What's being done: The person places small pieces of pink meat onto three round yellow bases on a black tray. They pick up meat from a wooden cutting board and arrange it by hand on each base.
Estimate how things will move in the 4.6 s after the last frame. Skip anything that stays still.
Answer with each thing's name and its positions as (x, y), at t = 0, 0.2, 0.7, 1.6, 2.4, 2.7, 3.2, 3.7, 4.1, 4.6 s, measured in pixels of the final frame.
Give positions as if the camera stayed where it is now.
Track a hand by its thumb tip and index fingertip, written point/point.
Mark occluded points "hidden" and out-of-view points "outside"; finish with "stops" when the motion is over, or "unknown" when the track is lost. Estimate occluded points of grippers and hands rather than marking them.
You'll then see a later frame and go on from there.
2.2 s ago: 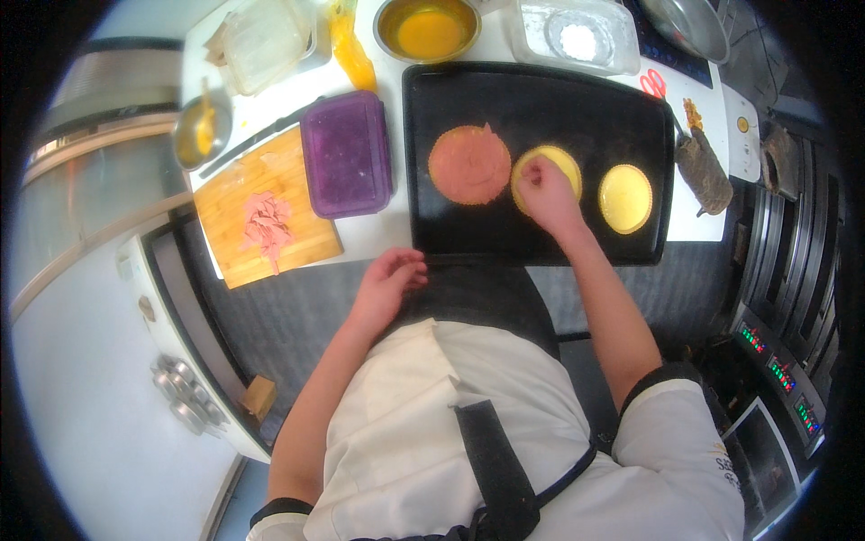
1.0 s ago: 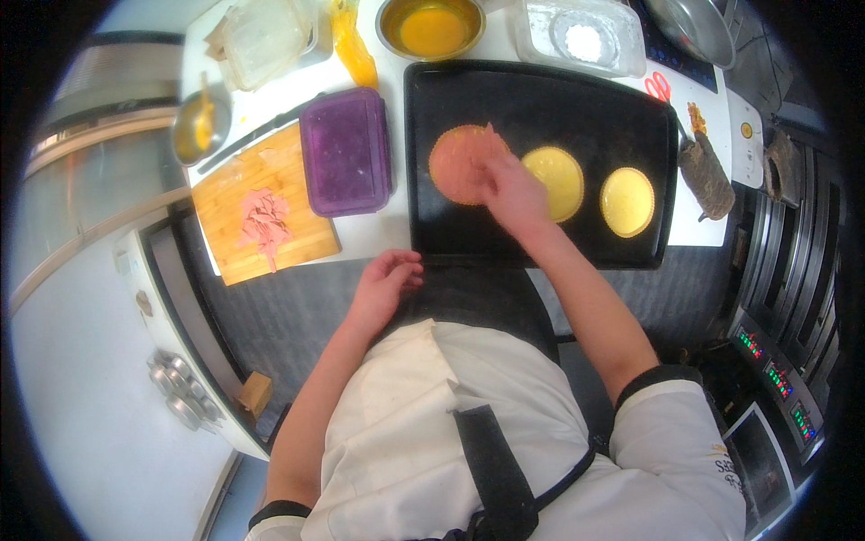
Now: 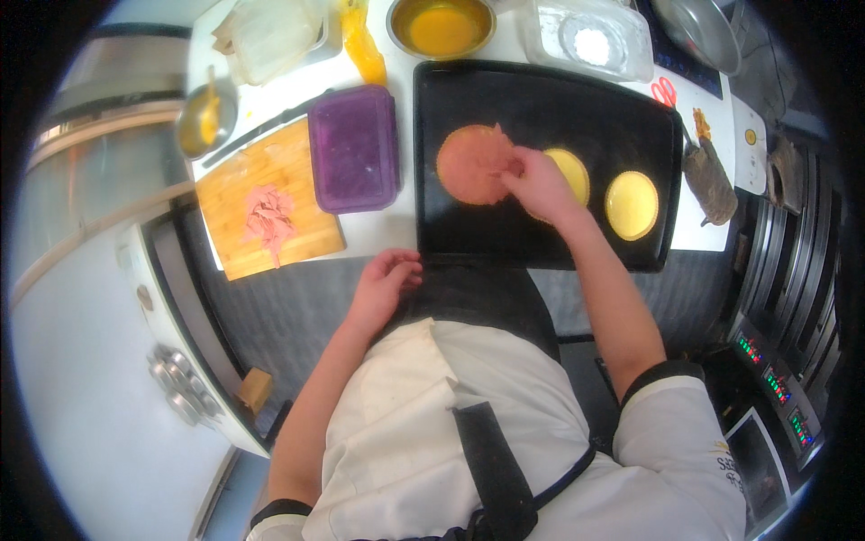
small pink meat scrap: hidden hidden hidden hidden (408, 278) (403, 274) (401, 263) (446, 212) (470, 153) (470, 144)
left hand: (410, 265)/(417, 257) (412, 264)/(418, 257) (407, 269)/(413, 260) (401, 264)/(408, 257) (403, 270)/(402, 266) (401, 269)/(401, 265) (396, 258)/(400, 259) (402, 259)/(406, 256) (402, 262)/(406, 260) (398, 264)/(401, 261)
right hand: (502, 178)/(505, 171) (505, 176)/(508, 168) (498, 187)/(500, 176) (506, 190)/(504, 173) (496, 130)/(506, 125) (494, 131)/(506, 127) (406, 267)/(406, 257) (452, 205)/(453, 200) (472, 151)/(474, 145) (471, 143)/(475, 139)

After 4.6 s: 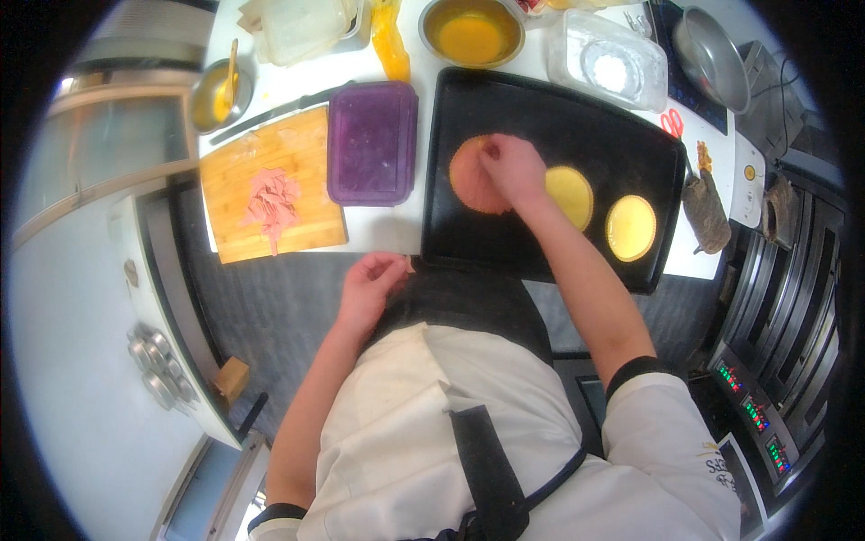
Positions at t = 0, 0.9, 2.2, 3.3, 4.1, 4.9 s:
left hand: (401, 263)/(403, 260) (398, 262)/(401, 261) (403, 261)/(406, 255) (350, 271)/(358, 268) (353, 281)/(360, 278) (314, 264)/(317, 259)
right hand: (485, 152)/(488, 149) (490, 155)/(498, 149) (474, 167)/(478, 159) (500, 168)/(506, 157) (490, 168)/(500, 167) (513, 213)/(523, 210)

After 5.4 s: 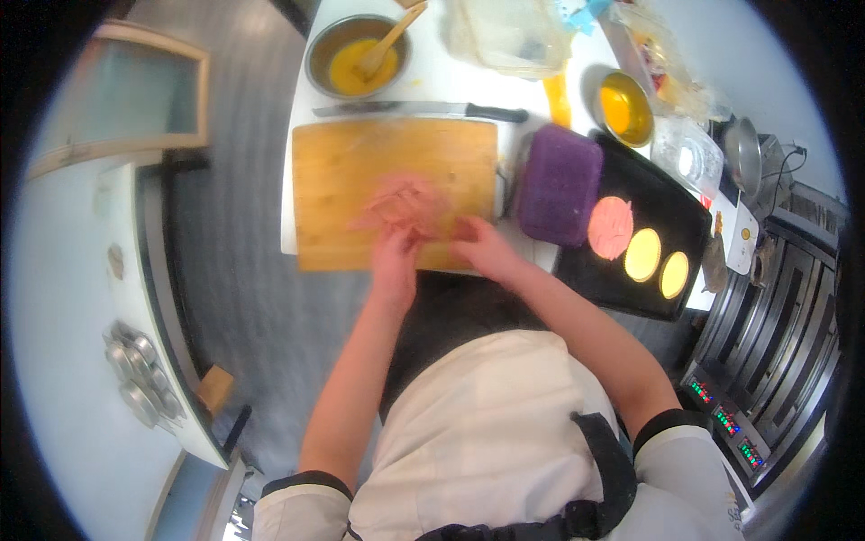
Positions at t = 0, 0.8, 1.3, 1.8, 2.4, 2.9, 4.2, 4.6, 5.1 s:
handful of pink meat strips: (408, 206) (407, 207) (411, 207) (415, 209) (462, 285) (527, 331) (689, 338) (664, 351) (657, 361)
pink meat strip: hidden hidden hidden hidden hidden hidden (686, 277) (628, 279) (625, 265)
left hand: (403, 228)/(405, 213) (405, 226)/(400, 197) (378, 242)/(364, 219) (375, 199)/(412, 182) (449, 230)/(490, 219) (519, 274)/(561, 275) (676, 319)/(674, 316) (649, 338)/(647, 331) (643, 353)/(639, 341)
right hand: (447, 242)/(448, 220) (426, 221)/(425, 187) (431, 220)/(432, 195) (417, 235)/(413, 209) (494, 303)/(483, 258) (578, 350)/(590, 321) (693, 278)/(691, 275) (634, 275)/(631, 273) (628, 263)/(630, 256)

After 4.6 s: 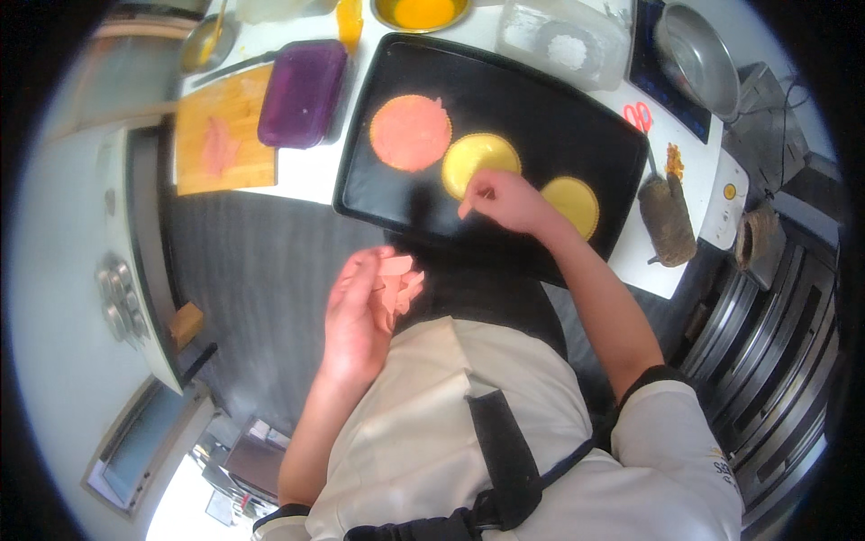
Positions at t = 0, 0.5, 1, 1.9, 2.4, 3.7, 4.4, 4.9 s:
handful of pink meat strips: (399, 284) (386, 295) (384, 292) (380, 287) (382, 290) (400, 292) (398, 298) (392, 301)
pink meat strip: (465, 207) (468, 190) (462, 198) (466, 187) stops
pink meat strip: hidden hidden hidden hidden (368, 266) (488, 188) (477, 192) (476, 189)
left hand: (367, 255)/(388, 251) (366, 279)/(371, 263) (365, 272)/(369, 258) (360, 276)/(364, 253) (366, 271)/(377, 261) (385, 269)/(395, 268) (384, 277)/(393, 276) (378, 278)/(387, 278)
right hand: (471, 200)/(473, 199) (471, 187)/(477, 179) (465, 192)/(466, 181) (462, 178)/(474, 161) (388, 270)/(392, 260) (489, 184)/(489, 188) (480, 190)/(485, 188) (478, 188)/(488, 177)

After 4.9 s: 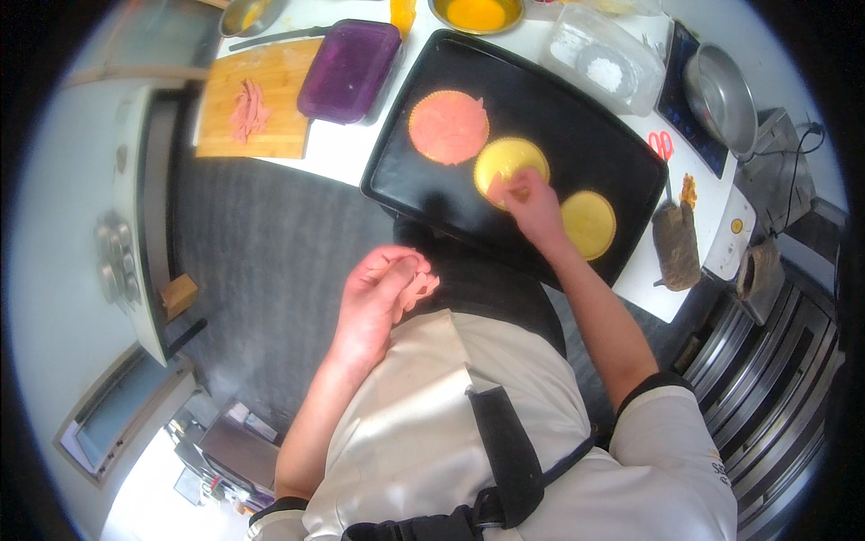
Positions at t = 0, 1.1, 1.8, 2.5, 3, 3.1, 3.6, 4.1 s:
left hand: (408, 259)/(417, 260) (404, 261)/(410, 261) (408, 259)/(416, 257) (402, 256)/(416, 256) (387, 244)/(419, 241) (391, 246)/(425, 240) (394, 253)/(424, 246) (399, 252)/(426, 246)
right hand: (505, 191)/(515, 182) (506, 190)/(518, 176) (513, 184)/(521, 176) (503, 177)/(512, 171) (423, 252)/(425, 243) (422, 248)/(428, 237) (484, 205)/(480, 194) (516, 168)/(518, 171)

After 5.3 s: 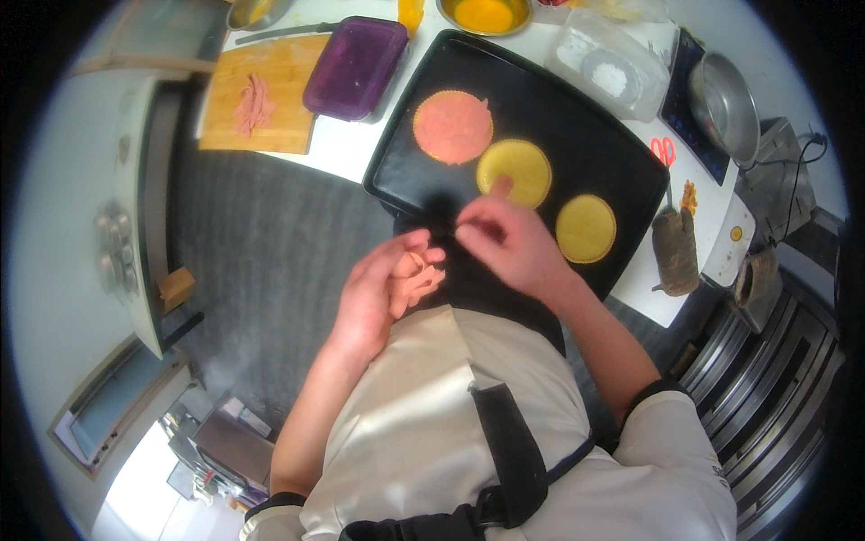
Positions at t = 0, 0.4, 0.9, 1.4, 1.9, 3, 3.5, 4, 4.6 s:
handful of pink meat strips: (418, 277) (415, 281) (437, 280) (419, 277) (415, 285) (382, 306) (366, 289) (379, 286) (375, 285)
pink meat strip: hidden hidden (452, 248) (525, 201) (512, 201) (502, 199) hidden hidden hidden
small pink meat strip: hidden hidden (476, 266) hidden hidden hidden (456, 229) (456, 229) (464, 229)
left hand: (395, 247)/(424, 239) (401, 247)/(430, 239) (431, 245)/(455, 250) (409, 242)/(430, 244) (402, 254)/(423, 254) (366, 281)/(386, 277) (353, 278)/(367, 272) (370, 286)/(388, 285) (370, 283)/(387, 279)
right hand: (465, 236)/(472, 231) (432, 267)/(435, 252) (465, 239)/(462, 241) (532, 200)/(536, 188) (511, 198)/(517, 186) (466, 289)/(460, 279) (432, 255)/(438, 250) (469, 231)/(474, 233) (477, 232)/(479, 233)

